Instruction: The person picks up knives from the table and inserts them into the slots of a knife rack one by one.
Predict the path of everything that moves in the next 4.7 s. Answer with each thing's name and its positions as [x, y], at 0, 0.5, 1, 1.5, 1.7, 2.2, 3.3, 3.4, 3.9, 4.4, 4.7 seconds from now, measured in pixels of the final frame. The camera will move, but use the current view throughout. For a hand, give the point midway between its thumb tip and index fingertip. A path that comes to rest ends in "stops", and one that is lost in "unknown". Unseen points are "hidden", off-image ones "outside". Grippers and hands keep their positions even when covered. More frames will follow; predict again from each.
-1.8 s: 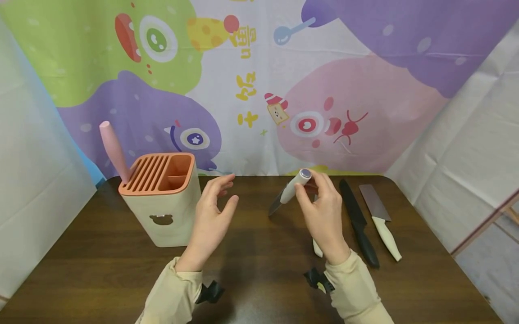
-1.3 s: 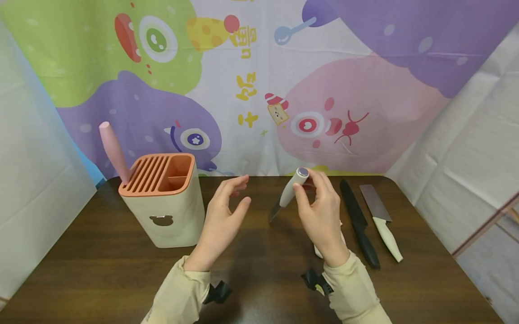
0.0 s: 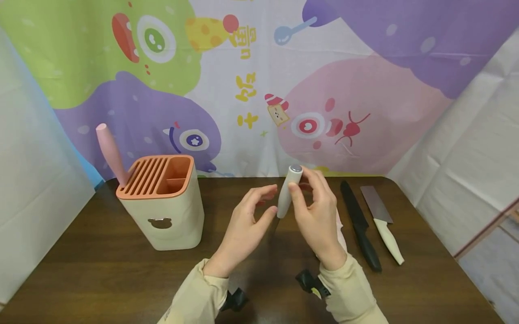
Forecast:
large kitchen knife with white handle and metal end cap: [283, 208] [281, 215] [282, 217] [281, 220] [280, 220] [281, 220] [267, 218] [266, 219] [255, 215] [236, 199] [229, 188]
left hand: [274, 195] [279, 197] [280, 200] [281, 201] [280, 201] [281, 202] [266, 200] [265, 200] [253, 197] [235, 182] [228, 173]
right hand: [287, 175] [283, 176] [283, 177] [282, 178] [282, 178] [287, 179] [298, 192] [298, 193] [298, 196] [302, 201] [305, 207]

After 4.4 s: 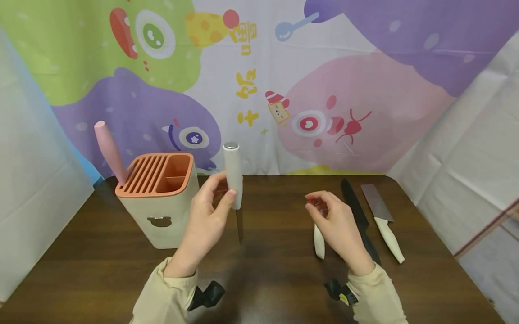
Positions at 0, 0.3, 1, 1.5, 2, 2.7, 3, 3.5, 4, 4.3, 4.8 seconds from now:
large kitchen knife with white handle and metal end cap: [236, 198] [230, 186] [201, 167] [183, 153] [150, 144] [108, 143] [92, 142] [77, 143] [63, 144] [58, 146] [64, 150]
left hand: [236, 181] [229, 172] [199, 152] [178, 140] [141, 130] [87, 126] [69, 125] [48, 129] [33, 132] [32, 134] [41, 137]
right hand: [302, 200] [306, 206] [306, 225] [313, 230] [317, 233] [313, 234] [312, 235] [313, 236] stops

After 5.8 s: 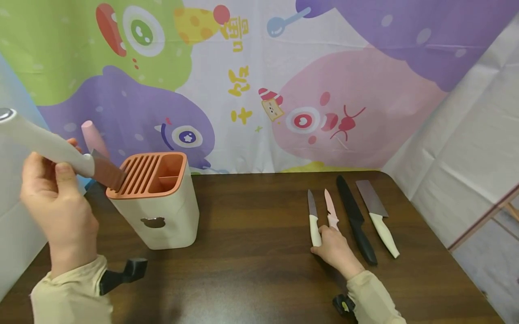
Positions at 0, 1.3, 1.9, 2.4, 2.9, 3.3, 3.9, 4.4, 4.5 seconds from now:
large kitchen knife with white handle and metal end cap: [83, 164] [103, 174] [111, 179] [112, 180] [114, 181] stops
left hand: [74, 148] [100, 161] [108, 166] [109, 167] [106, 168] [107, 166] [109, 167] stops

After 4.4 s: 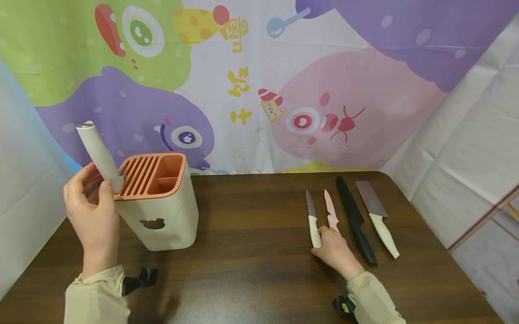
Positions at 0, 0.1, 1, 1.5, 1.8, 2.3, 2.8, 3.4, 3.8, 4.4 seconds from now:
small paring knife with cream handle: [312, 220] [312, 219] [315, 218] [318, 217] [321, 214] [323, 211] [324, 207] [323, 202] [323, 201] [313, 202]
left hand: [107, 171] [109, 172] [110, 178] [116, 181] [117, 181] [129, 182] [143, 184] [163, 184] [177, 182] [206, 183]
right hand: [311, 238] [311, 238] [316, 236] [321, 232] [327, 228] [330, 220] [332, 210] [330, 199] [328, 193] [320, 185]

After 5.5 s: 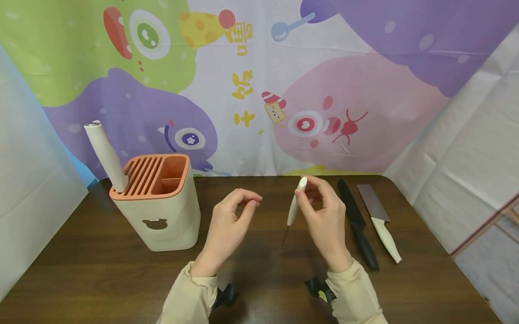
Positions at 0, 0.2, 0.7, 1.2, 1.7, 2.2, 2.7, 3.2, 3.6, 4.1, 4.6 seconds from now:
small paring knife with cream handle: [291, 217] [286, 220] [281, 225] [277, 228] [275, 229] [275, 229] [272, 228] [268, 226] [268, 227] [266, 224] [252, 217]
left hand: [257, 199] [263, 201] [273, 209] [276, 214] [277, 215] [277, 215] [275, 214] [270, 210] [269, 208] [263, 206] [250, 202]
right hand: [294, 185] [289, 186] [280, 193] [277, 197] [275, 198] [276, 199] [280, 198] [283, 197] [290, 193] [301, 189] [310, 195]

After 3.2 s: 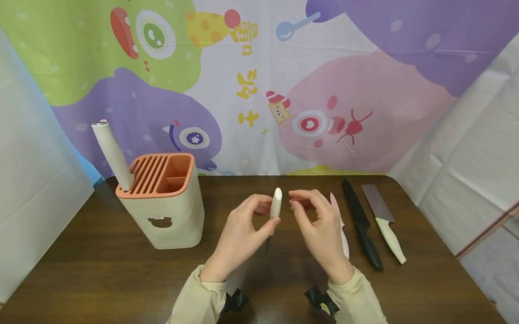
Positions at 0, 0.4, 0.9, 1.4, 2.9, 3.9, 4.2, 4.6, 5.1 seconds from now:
small paring knife with cream handle: [272, 225] [272, 226] [271, 224] [256, 217] [224, 198] [185, 176] [172, 170] [152, 162] [134, 157]
left hand: [274, 210] [273, 208] [267, 206] [254, 201] [218, 187] [174, 166] [158, 161] [135, 153] [120, 146]
right hand: [287, 196] [294, 192] [305, 189] [314, 194] [334, 220] [333, 233] [334, 235] [335, 236] [335, 240]

